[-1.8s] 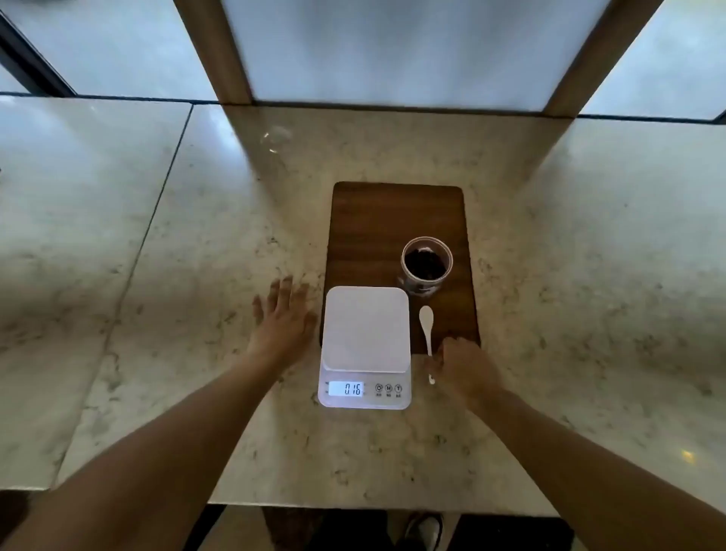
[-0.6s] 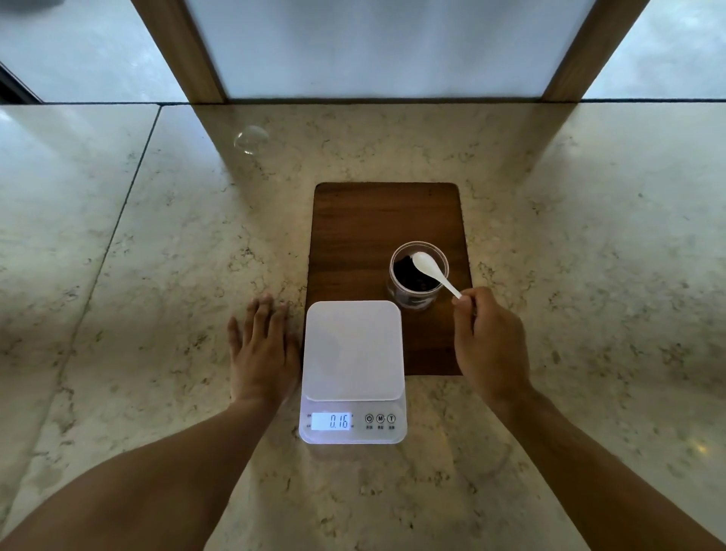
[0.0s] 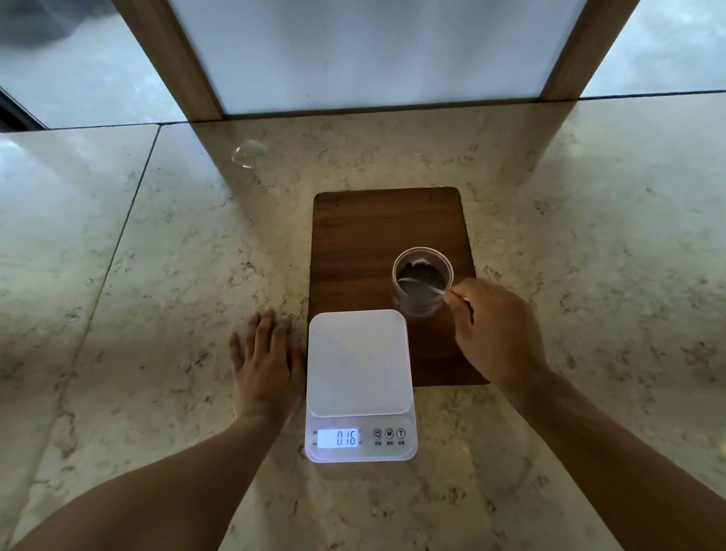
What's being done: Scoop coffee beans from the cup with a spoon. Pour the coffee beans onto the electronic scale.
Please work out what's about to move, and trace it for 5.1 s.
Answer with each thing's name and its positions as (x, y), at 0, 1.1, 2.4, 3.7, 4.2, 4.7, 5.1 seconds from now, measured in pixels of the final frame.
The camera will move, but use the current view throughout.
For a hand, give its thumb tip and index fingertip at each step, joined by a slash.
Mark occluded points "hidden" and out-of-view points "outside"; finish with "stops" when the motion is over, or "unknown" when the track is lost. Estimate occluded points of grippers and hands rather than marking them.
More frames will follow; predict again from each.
small white plastic spoon: (429, 287) (428, 288) (429, 281) (407, 340) (389, 357) (387, 351) (383, 348)
spoonful of coffee beans: hidden (406, 276) (406, 272) (384, 329) (366, 351) (361, 362) (360, 363)
right hand: (453, 292)/(452, 296) (447, 279)/(453, 294) (462, 279)/(452, 302) (442, 336)/(438, 362) (421, 351)/(419, 371) (421, 350)/(418, 362) (420, 349)/(418, 363)

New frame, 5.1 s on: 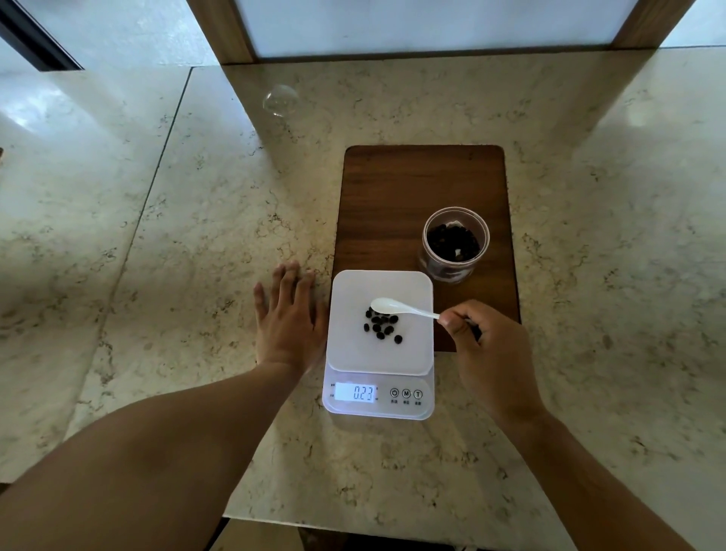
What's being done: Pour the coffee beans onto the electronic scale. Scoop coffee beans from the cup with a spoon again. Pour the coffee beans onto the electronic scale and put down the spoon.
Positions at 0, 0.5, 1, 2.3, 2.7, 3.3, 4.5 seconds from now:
small white plastic spoon: (407, 309) (473, 241) (458, 241) (462, 251) (464, 243) (466, 241) (414, 313)
spoonful of coffee beans: hidden hidden hidden (438, 243) (439, 235) (441, 233) (388, 309)
right hand: (447, 313)/(443, 327) (506, 251)/(502, 265) (482, 241)/(484, 252) (492, 244)/(485, 271) (498, 235)/(487, 260) (503, 238)/(493, 262) (448, 309)/(442, 327)

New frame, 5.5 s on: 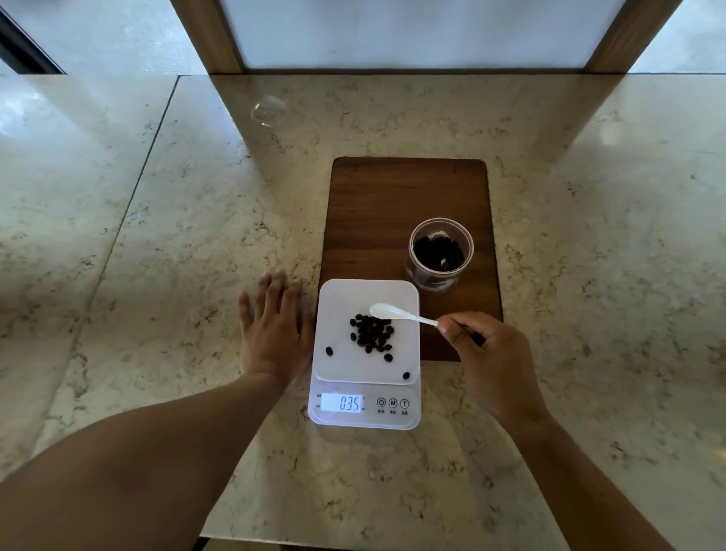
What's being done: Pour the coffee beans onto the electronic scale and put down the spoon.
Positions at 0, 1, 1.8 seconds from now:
small white plastic spoon: (406, 316) (472, 338) (466, 338)
right hand: (445, 321)/(438, 321) (471, 370)/(478, 370) (463, 371)/(476, 367)

